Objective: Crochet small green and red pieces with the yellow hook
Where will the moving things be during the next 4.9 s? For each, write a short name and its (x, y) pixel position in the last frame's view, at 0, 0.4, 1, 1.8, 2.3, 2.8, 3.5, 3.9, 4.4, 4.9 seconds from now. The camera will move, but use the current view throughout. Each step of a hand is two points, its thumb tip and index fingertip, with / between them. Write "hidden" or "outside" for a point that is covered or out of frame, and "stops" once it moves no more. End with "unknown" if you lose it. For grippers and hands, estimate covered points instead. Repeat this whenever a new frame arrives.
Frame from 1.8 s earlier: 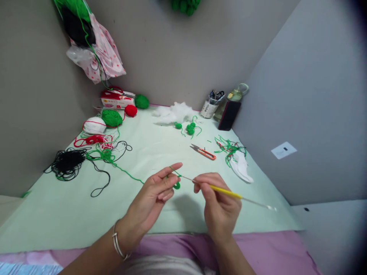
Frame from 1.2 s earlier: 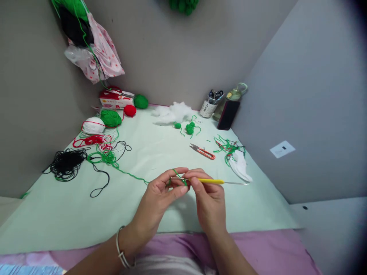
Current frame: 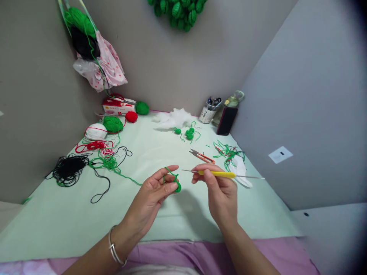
yellow crochet hook: (221, 174) (219, 184) (217, 195) (202, 192) (213, 187) (219, 196) (219, 199) (217, 188) (226, 190) (225, 193)
small green crocheted ring: (178, 187) (177, 188) (177, 190) (182, 198) (195, 199) (192, 200) (189, 193) (187, 193) (184, 191) (184, 192)
long green yarn strand: (130, 179) (130, 179) (130, 178) (135, 180) (167, 176) (146, 174) (144, 181) stops
left hand: (180, 182)/(178, 167) (180, 183)/(178, 169) (181, 186)/(175, 167) (186, 192)/(172, 161) (154, 174)/(152, 176) (161, 161)/(179, 192) (192, 189)/(188, 170) (191, 186)/(189, 172) (187, 183)/(185, 171) (187, 184)/(183, 184)
right hand: (205, 170)/(196, 171) (201, 181)/(190, 184) (195, 191)/(186, 191) (183, 191)/(182, 191) (195, 189)/(197, 189) (192, 192)/(195, 191) (194, 187)/(191, 185) (196, 184)/(192, 183) (210, 185)/(201, 184) (206, 187)/(198, 187)

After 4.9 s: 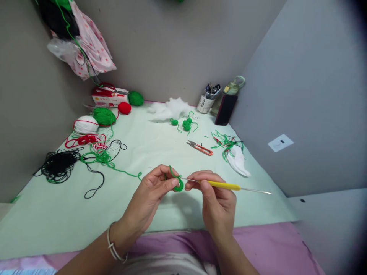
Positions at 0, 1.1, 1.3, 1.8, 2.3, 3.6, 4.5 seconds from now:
yellow crochet hook: (222, 186) (224, 191) (226, 192) (227, 190) (225, 189) (213, 198) (221, 181)
left hand: (182, 177)/(177, 177) (183, 181)/(179, 182) (183, 179)/(182, 166) (182, 178)/(177, 174) (183, 179)/(177, 179) (187, 183)/(173, 156) (182, 179)/(178, 160)
right hand: (202, 180)/(193, 180) (200, 184)/(192, 186) (202, 182)/(193, 182) (204, 183)/(195, 184) (203, 181)/(193, 182) (189, 187)/(181, 183) (209, 176)/(202, 179)

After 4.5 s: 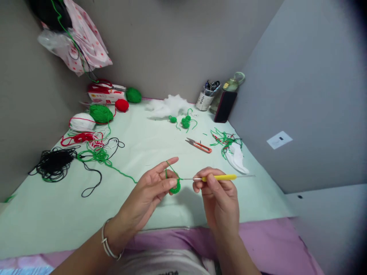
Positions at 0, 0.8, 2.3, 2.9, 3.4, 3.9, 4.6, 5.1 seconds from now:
yellow crochet hook: (220, 178) (171, 188) (165, 169) (176, 153) (182, 149) (176, 156) (184, 138) (184, 138)
small green crocheted ring: (175, 187) (159, 175) (160, 163) (166, 168) (168, 167) (163, 170) (162, 160) (166, 164)
orange thread snips: (199, 146) (199, 146) (176, 155) (168, 153) (168, 153) (168, 153) (182, 150) hidden
long green yarn strand: (127, 176) (115, 170) (112, 169) (118, 172) (119, 171) (121, 172) (115, 169) (118, 171)
left hand: (180, 177)/(177, 158) (167, 165)/(164, 146) (165, 153)/(162, 142) (172, 160)/(168, 151) (173, 162)/(170, 167) (172, 171)/(169, 172) (167, 154)/(165, 154) (169, 158)/(166, 152)
right hand: (208, 173)/(201, 177) (190, 153)/(185, 140) (172, 156)/(173, 150) (170, 155)/(173, 159) (172, 152)/(174, 160) (170, 155)/(176, 166) (182, 145)/(176, 149) (166, 160)/(169, 169)

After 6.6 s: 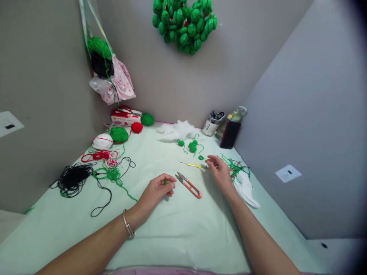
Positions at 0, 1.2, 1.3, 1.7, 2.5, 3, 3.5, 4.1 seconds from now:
orange thread snips: (189, 186) (189, 186) (189, 186) (189, 186) (189, 186) (189, 179) (188, 174) (189, 184)
long green yarn strand: (128, 194) (127, 194) (127, 195) (127, 194) (129, 194) (133, 190) (131, 180) (137, 182)
left hand: (178, 183)/(176, 183) (183, 195)/(178, 193) (183, 194)/(178, 193) (183, 195)/(178, 193) (182, 196)/(179, 195) (184, 193)/(179, 195) (183, 187)/(178, 195) outside
right hand: (208, 161)/(207, 159) (197, 165)/(197, 171) (197, 165)/(197, 172) (196, 166)/(195, 172) (199, 167)/(198, 172) (192, 175)/(187, 179) (192, 182)/(191, 195) (158, 187)/(151, 190)

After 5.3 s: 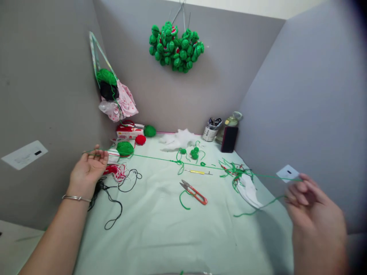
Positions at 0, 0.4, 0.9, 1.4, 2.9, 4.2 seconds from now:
long green yarn strand: (172, 161) (169, 183) (168, 177) (180, 169) (177, 165) (167, 183)
left hand: (93, 151)/(102, 150) (135, 173)/(137, 167) (162, 177)/(162, 180) (162, 172)/(161, 175) (141, 159)/(138, 160) (153, 167)/(150, 161)
right hand: (300, 176)/(300, 182) (206, 180)/(201, 179) (174, 175)/(173, 178) (207, 159)/(209, 159) (216, 157)/(217, 157) (202, 189)/(203, 193)

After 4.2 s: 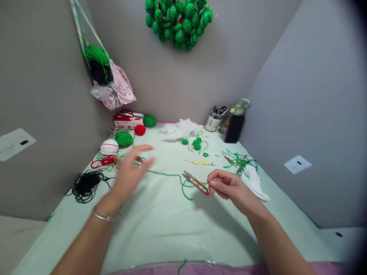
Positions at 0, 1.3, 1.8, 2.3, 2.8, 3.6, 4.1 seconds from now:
yellow crochet hook: (200, 163) (200, 163) (196, 162) (199, 171) (197, 179) (204, 205) (203, 189)
long green yarn strand: (169, 174) (166, 184) (166, 182) (173, 183) (171, 174) (166, 176) (162, 174)
left hand: (153, 158)/(150, 151) (182, 195)/(191, 194) (164, 172)/(169, 174) (177, 169)/(183, 173) (184, 188)/(179, 166) (185, 200)/(179, 175) (184, 200)/(183, 180)
right hand: (207, 181)/(208, 184) (180, 200)/(183, 209) (206, 167)/(198, 164) (192, 175)/(187, 176) (185, 182)/(185, 185) (188, 198)/(178, 199) (197, 190)/(194, 201)

